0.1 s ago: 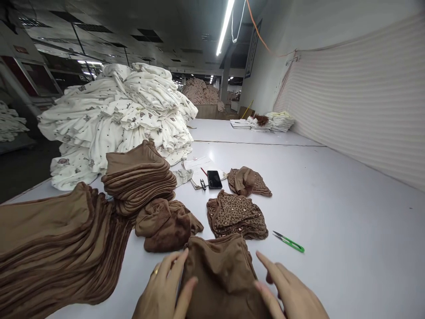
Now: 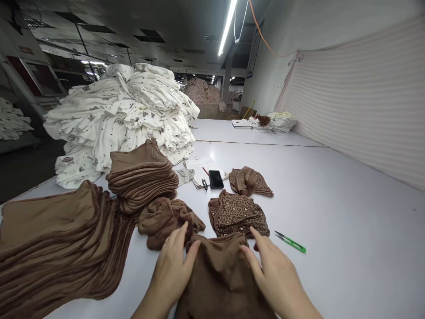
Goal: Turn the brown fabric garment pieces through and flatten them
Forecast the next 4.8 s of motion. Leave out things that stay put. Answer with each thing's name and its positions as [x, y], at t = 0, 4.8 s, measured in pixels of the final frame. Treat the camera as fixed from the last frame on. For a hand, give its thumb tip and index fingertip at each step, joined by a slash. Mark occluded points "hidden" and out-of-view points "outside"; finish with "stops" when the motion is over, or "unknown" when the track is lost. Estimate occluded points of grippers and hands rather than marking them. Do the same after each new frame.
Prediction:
brown fabric garment piece: [166, 219] [171, 263]
right hand: [249, 246]/[252, 231] [209, 252]/[201, 255]

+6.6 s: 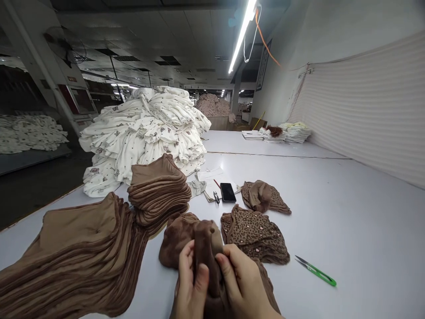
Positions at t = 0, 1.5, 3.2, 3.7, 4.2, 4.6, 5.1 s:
brown fabric garment piece: [209, 266] [227, 268] [206, 260] [219, 259] [219, 264] [222, 262] [220, 250]
left hand: [203, 261]/[196, 242] [215, 277]/[215, 266] unknown
right hand: [223, 255]/[222, 268] [232, 236]/[228, 242] [223, 251]/[225, 259] [226, 235]/[224, 249] [233, 264]/[218, 275] [222, 251]/[234, 274] [248, 289]/[250, 287]

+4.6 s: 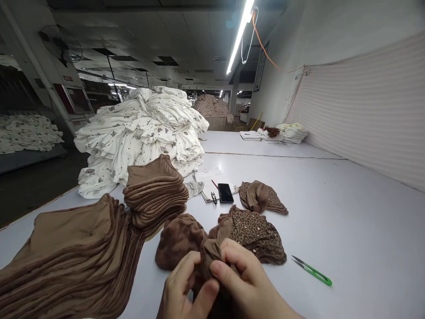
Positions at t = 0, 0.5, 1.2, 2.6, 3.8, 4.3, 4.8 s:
brown fabric garment piece: [214, 266] [214, 253] [228, 250] [258, 303] [190, 263] stops
brown fabric garment piece: [179, 239] [179, 239] [179, 239] [179, 239] [173, 235] [185, 243] [197, 248]
left hand: [209, 268]/[209, 275] [185, 238]/[188, 222] [187, 230]/[192, 219] [228, 314]/[238, 280] [171, 236]/[178, 233] [194, 251]/[186, 235] [191, 252]/[198, 237]
right hand: [217, 254]/[229, 277] [243, 292]/[246, 290] [261, 260]/[255, 264] outside/[259, 301] [180, 255]/[177, 254] [198, 238]/[198, 251] [209, 234]/[211, 250]

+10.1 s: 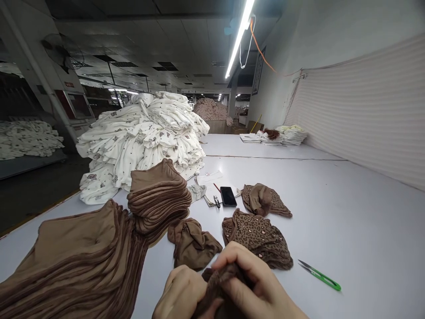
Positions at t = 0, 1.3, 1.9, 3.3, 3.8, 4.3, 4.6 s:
brown fabric garment piece: [218, 291] [210, 292] [227, 274] [237, 311] [222, 281] stops
brown fabric garment piece: [194, 243] [194, 243] [194, 243] [194, 243] [185, 240] [172, 224] [164, 234]
right hand: [225, 280]/[219, 272] [228, 244]/[210, 230] [269, 231]/[267, 248] outside/[242, 296] [204, 244]/[200, 243] [200, 223]/[190, 223] [208, 233]/[198, 228]

